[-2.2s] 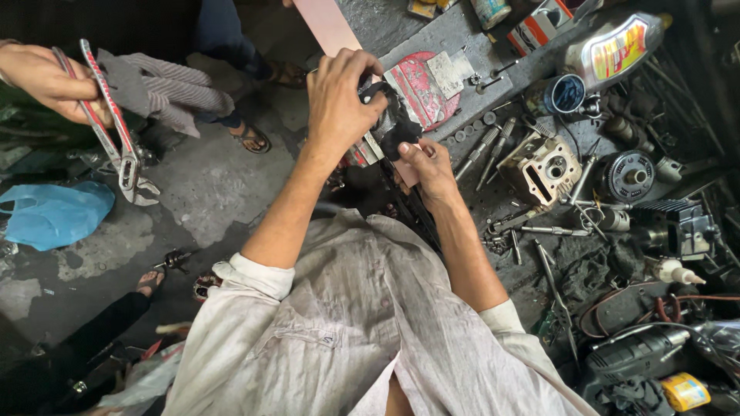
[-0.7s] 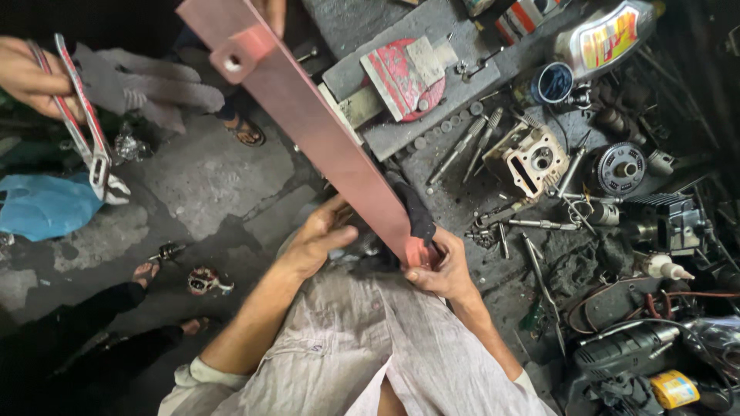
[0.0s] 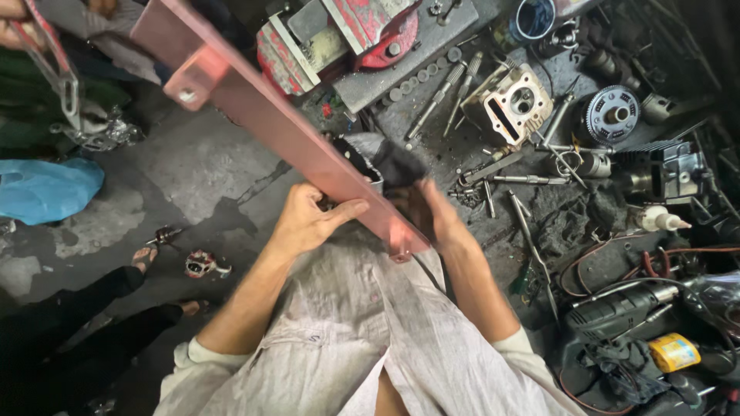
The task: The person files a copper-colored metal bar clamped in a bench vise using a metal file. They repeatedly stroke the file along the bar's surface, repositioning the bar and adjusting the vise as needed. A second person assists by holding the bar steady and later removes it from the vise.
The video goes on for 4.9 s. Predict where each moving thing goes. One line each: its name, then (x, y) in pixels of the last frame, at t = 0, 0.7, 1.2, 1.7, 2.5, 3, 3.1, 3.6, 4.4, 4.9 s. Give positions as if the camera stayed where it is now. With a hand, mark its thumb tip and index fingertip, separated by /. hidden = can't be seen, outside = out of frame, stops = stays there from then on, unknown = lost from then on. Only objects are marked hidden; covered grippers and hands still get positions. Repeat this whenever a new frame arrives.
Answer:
long copper-colored metal bar: (295, 141) (302, 102) (311, 76) (319, 63) outside outside outside outside outside outside
black cloth with white dots: (387, 164) (387, 185) (369, 178) (365, 159) (332, 53) (327, 34) (313, 27) (319, 20) (312, 34) (310, 33)
steel vise handle: hidden hidden (285, 121) (285, 121) hidden hidden hidden hidden hidden (277, 106)
left hand: (361, 206)/(360, 197) (368, 165)/(368, 152) (361, 146)/(361, 136) (356, 142)/(348, 104) (313, 20)/outside (306, 58)/(304, 20) (282, 31)/outside (281, 15)/outside (271, 34)/(269, 24) (268, 93)/(304, 99)
right hand: (429, 181)/(394, 167) (419, 239)/(407, 221) (374, 207)/(388, 177) (380, 176)/(392, 158) (370, 53)/(358, 65) (361, 49)/(360, 59) (355, 54)/(356, 57) (350, 61)/(349, 70) (348, 75)/(347, 89) (352, 79)/(348, 90)

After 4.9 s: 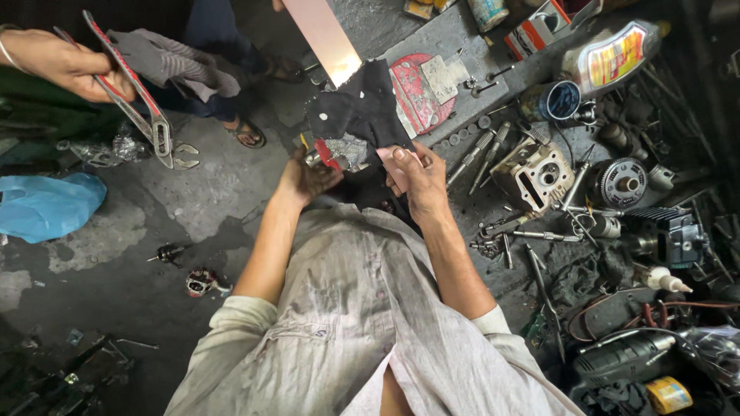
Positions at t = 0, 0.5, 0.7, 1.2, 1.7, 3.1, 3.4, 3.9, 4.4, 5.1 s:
steel vise handle: (308, 150) (284, 108) (323, 175) (324, 167) (308, 148) (307, 150) (291, 108) (292, 118) (286, 111) (303, 120)
left hand: (300, 138)/(332, 144) (234, 52)/(274, 52) (362, 230)/(371, 236) (364, 167)/(364, 170) (302, 96)/(327, 96) (303, 114)/(332, 125) (259, 35)/(278, 49) (296, 85)/(296, 86) (285, 82)/(282, 58) (311, 46)/(331, 25)
right hand: (398, 151)/(389, 155) (398, 148)/(390, 153) (400, 148)/(391, 151) (399, 148)/(391, 152) (399, 148)/(389, 151) (400, 148)/(391, 152) (401, 148)/(391, 152) (415, 144)/(392, 151) (448, 155)/(423, 153) (364, 191)/(359, 179)

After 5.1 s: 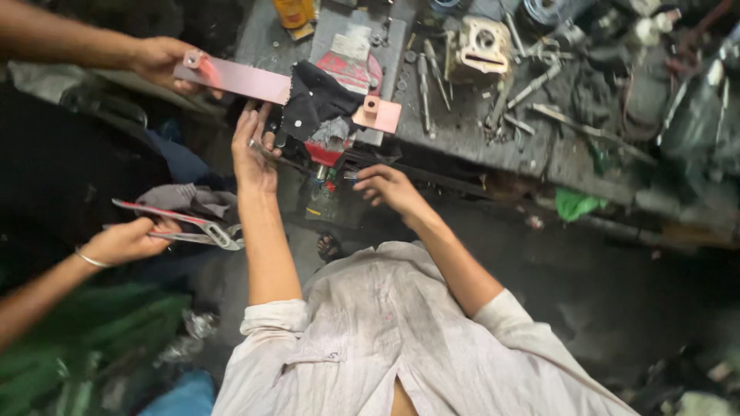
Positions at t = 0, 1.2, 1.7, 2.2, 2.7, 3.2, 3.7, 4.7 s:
steel vise handle: (287, 163) (330, 182) (335, 189) (333, 190) (330, 192) (327, 194) (322, 183) (313, 185)
left hand: (252, 111)/(254, 92) (262, 104)/(274, 91) (290, 159)/(309, 164) (312, 190)/(320, 193) (318, 199)/(324, 199) (314, 185)/(323, 186) (309, 156)/(316, 156) (309, 167)/(312, 156)
right hand: (371, 179)/(360, 175) (348, 180)/(342, 173) (351, 196)/(350, 196) (362, 201)/(359, 202) (333, 205)/(322, 200) (313, 193)/(301, 184) (312, 168)/(301, 153) (315, 185)/(302, 177)

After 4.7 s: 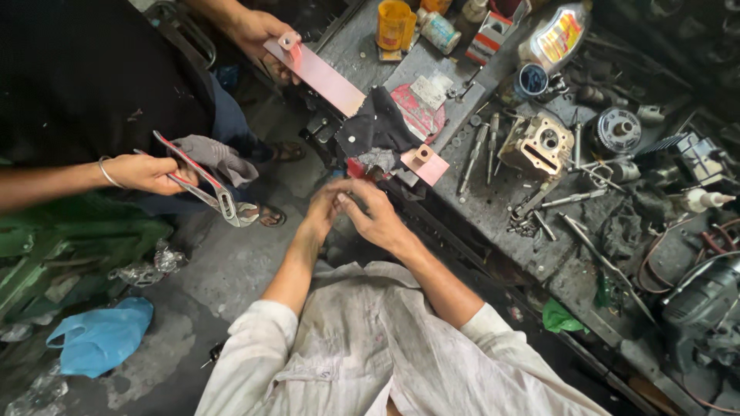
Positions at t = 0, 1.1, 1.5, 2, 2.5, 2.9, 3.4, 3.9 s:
steel vise handle: (339, 196) (350, 189) (351, 189) (353, 199) (351, 203) (339, 191) (360, 189) hidden
left hand: (341, 175)/(349, 166) (348, 181)/(348, 168) (347, 188)/(345, 166) (346, 191)/(342, 170) (339, 199)/(339, 175) (335, 196)/(335, 179) (403, 217)/(407, 212) (378, 206)/(355, 188)
right hand: (342, 199)/(333, 187) (368, 177)/(357, 185) (371, 181)/(361, 190) (390, 202)/(377, 207) (378, 212)/(365, 214) (397, 230)/(389, 210) (487, 237)/(486, 226) (471, 224)/(466, 218)

